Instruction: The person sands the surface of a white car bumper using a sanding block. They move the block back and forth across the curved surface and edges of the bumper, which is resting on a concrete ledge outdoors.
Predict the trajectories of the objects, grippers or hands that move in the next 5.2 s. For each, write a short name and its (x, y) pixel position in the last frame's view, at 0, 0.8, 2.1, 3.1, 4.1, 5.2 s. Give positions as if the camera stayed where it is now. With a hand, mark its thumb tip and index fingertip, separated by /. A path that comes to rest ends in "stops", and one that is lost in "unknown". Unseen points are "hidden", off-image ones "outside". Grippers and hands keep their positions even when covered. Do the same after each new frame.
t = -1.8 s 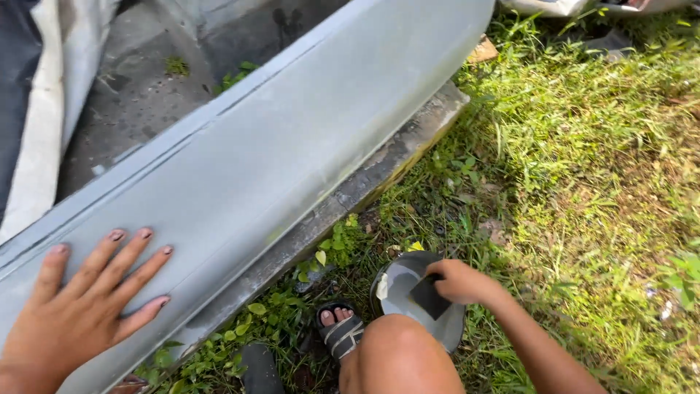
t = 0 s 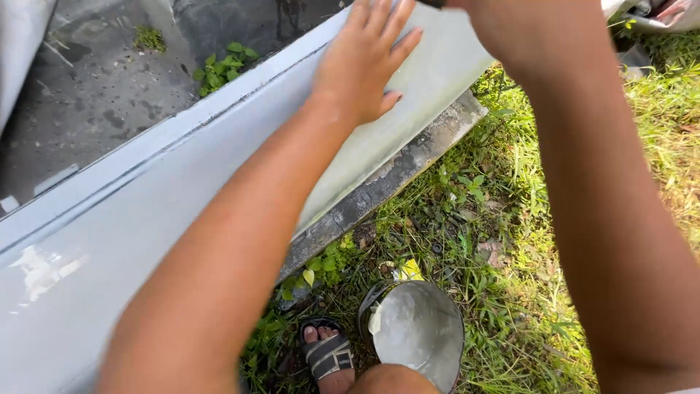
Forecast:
dark sandpaper-wrapped sanding block: (433, 3) (433, 317) (359, 322) (361, 300) (423, 344) (473, 327)
left hand: (404, 102)/(424, 32) (304, 227)/(312, 169) outside outside (259, 271)/(298, 236) (198, 314)/(216, 262)
right hand: (466, 18)/outside (440, 320)/(438, 307) (366, 319)/(370, 303) (367, 304)/(390, 282) (418, 340)/(402, 318) (458, 315)/(445, 317)

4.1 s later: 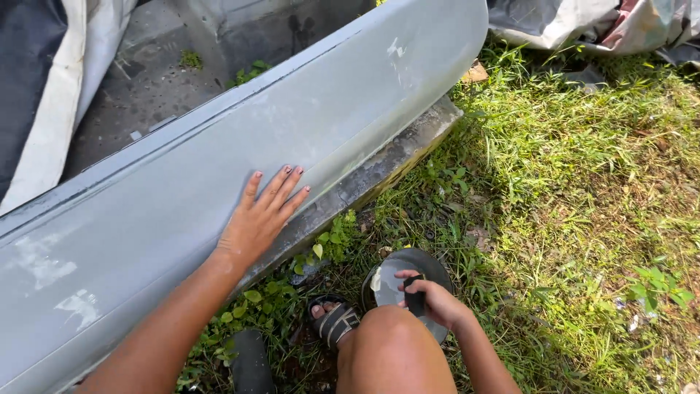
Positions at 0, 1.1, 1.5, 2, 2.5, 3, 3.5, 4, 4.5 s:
dark sandpaper-wrapped sanding block: (415, 295) (451, 261) (416, 212) (300, 200) (348, 166) (367, 137) (372, 137) (344, 155) (309, 193)
left hand: (279, 221)/(311, 188) (236, 239)/(252, 196) (239, 233)/(253, 193) (145, 184)/(95, 145) (146, 181)/(109, 158) (142, 183)/(112, 160) (147, 185)/(112, 158) stops
right hand: (410, 290)/(397, 276) (438, 252)/(428, 255) (400, 211)/(397, 195) (291, 200)/(315, 175) (351, 152)/(378, 146) (362, 137)/(387, 127) (371, 132)/(394, 124) (337, 157)/(364, 142) (302, 195)/(332, 174)

